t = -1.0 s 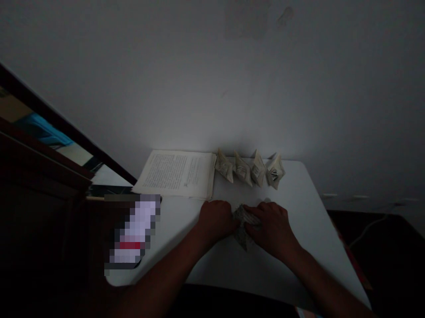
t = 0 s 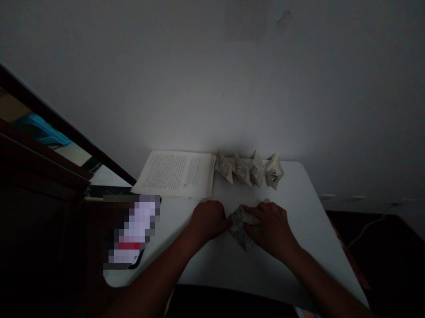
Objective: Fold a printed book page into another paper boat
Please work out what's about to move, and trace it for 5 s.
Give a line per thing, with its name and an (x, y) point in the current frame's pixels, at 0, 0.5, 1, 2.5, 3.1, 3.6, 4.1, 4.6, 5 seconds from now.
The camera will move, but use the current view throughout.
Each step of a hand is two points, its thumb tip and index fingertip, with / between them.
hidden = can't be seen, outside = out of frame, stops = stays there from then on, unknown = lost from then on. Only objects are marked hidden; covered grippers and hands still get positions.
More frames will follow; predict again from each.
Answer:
left hand: (231, 221)/(222, 221) (226, 221)/(218, 222) (222, 217)/(222, 216) (243, 222)/(242, 223) (243, 222)/(244, 222) (245, 225)/(244, 223) (257, 244)/(247, 219) (257, 243)/(248, 221) (255, 241)/(247, 222)
right hand: (248, 224)/(244, 208) (248, 224)/(243, 208) (248, 223)/(243, 208) (254, 222)/(247, 207) (266, 222)/(259, 212) (271, 226)/(265, 225) (264, 228)/(262, 229) (265, 227)/(263, 229) (265, 234)/(263, 233)

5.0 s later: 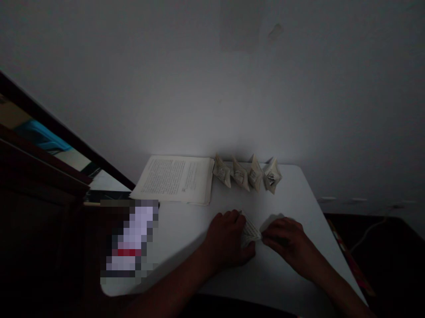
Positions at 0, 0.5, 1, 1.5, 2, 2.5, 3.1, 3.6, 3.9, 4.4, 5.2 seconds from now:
partly folded printed book page: (247, 232) (246, 232) (247, 231) (244, 226) (246, 227) (242, 232) (239, 233) (239, 232) (238, 230) (237, 226) (236, 226)
left hand: (253, 247)/(245, 227) (252, 247)/(244, 226) (252, 251)/(246, 234) (242, 236)/(244, 233) (240, 235)/(242, 233) (229, 230)/(228, 217) (227, 245)/(234, 241) (230, 244)/(232, 244) (224, 241)/(230, 238) (220, 236)/(224, 233) (221, 226)/(220, 231)
right hand: (263, 239)/(262, 238) (260, 233)/(259, 233) (258, 231)/(258, 229) (258, 230)/(255, 230) (256, 228)/(253, 212) (255, 226)/(249, 219) (247, 224)/(240, 209) (254, 250)/(246, 240) (253, 245)/(246, 242) (252, 240)/(248, 241) (248, 227)/(251, 234)

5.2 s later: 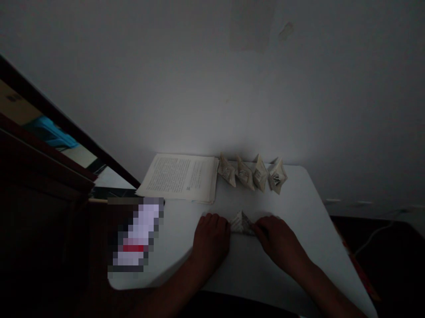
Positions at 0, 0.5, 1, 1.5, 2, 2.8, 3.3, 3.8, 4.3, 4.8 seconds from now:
left hand: (226, 224)/(225, 230) (226, 225)/(225, 229) (226, 224)/(225, 227) (235, 232)/(237, 226) (243, 241)/(247, 226) (239, 229)/(241, 215) (239, 230)/(241, 215) (239, 231)/(238, 215) stops
right hand: (253, 226)/(257, 234) (254, 227)/(257, 233) (254, 226)/(257, 232) (254, 226)/(257, 232) (254, 226)/(257, 233) (254, 226)/(258, 232) (253, 225)/(257, 232) (253, 226)/(257, 232) (250, 223)/(254, 221) (244, 222)/(242, 215)

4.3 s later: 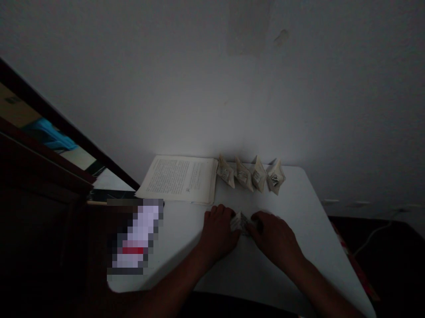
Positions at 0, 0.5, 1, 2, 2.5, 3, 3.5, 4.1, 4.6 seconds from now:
partly folded printed book page: (240, 224) (240, 222) (241, 221) (241, 226) (240, 211) stops
left hand: (238, 232)/(234, 218) (237, 230)/(236, 218) (241, 226)/(240, 220) (241, 234)/(242, 229) (241, 219)/(236, 215) stops
right hand: (249, 224)/(253, 222) (243, 223)/(242, 216) (245, 222)/(244, 213) (244, 218)/(243, 218) (255, 214)/(248, 213) (244, 218)/(246, 225) (245, 217)/(248, 225) (248, 216)/(249, 224) (250, 214)/(251, 223)

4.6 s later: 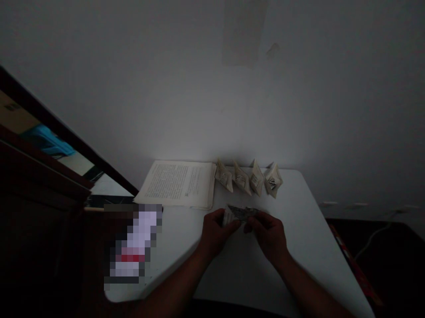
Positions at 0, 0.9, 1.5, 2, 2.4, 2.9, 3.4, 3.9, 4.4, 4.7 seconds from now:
partly folded printed book page: (240, 216) (240, 218) (240, 218) (239, 218) (240, 220) (235, 225) (240, 218) (242, 228) (242, 233) (242, 236)
left hand: (241, 222)/(237, 218) (241, 223)/(237, 219) (240, 224)/(237, 220) (240, 226)/(237, 219) (242, 231)/(240, 221) (241, 233)/(233, 211) (231, 219)/(236, 216) (239, 226)/(234, 233) (240, 224)/(227, 234) (241, 223)/(227, 233)
right hand: (248, 219)/(249, 228) (249, 219)/(250, 224) (252, 218)/(251, 229) (255, 217)/(253, 231) (258, 217)/(254, 231) (250, 226)/(248, 215) (248, 225)/(247, 224) (246, 226)/(248, 231) (244, 229)/(249, 236) (243, 231)/(249, 239)

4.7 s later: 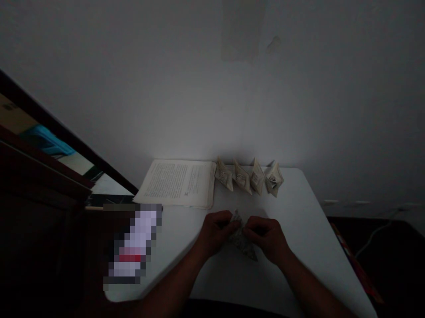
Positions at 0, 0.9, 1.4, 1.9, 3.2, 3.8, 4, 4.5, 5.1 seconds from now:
partly folded printed book page: (242, 236) (240, 239) (239, 240) (242, 236) (243, 227) (244, 232) (243, 232) (242, 236) (240, 247)
left hand: (241, 223)/(227, 233) (242, 224)/(237, 227) (235, 217)/(239, 216) (236, 217)/(238, 221) (237, 215)/(231, 229) (242, 228)/(237, 243) (242, 229)/(239, 244) (240, 231)/(239, 245) (241, 227)/(227, 239)
right hand: (243, 230)/(249, 238) (241, 233)/(246, 240) (241, 234)/(244, 240) (243, 229)/(249, 236) (246, 222)/(246, 227) (247, 225)/(247, 232) (247, 226)/(246, 232) (246, 231)/(248, 238) (244, 241)/(251, 248)

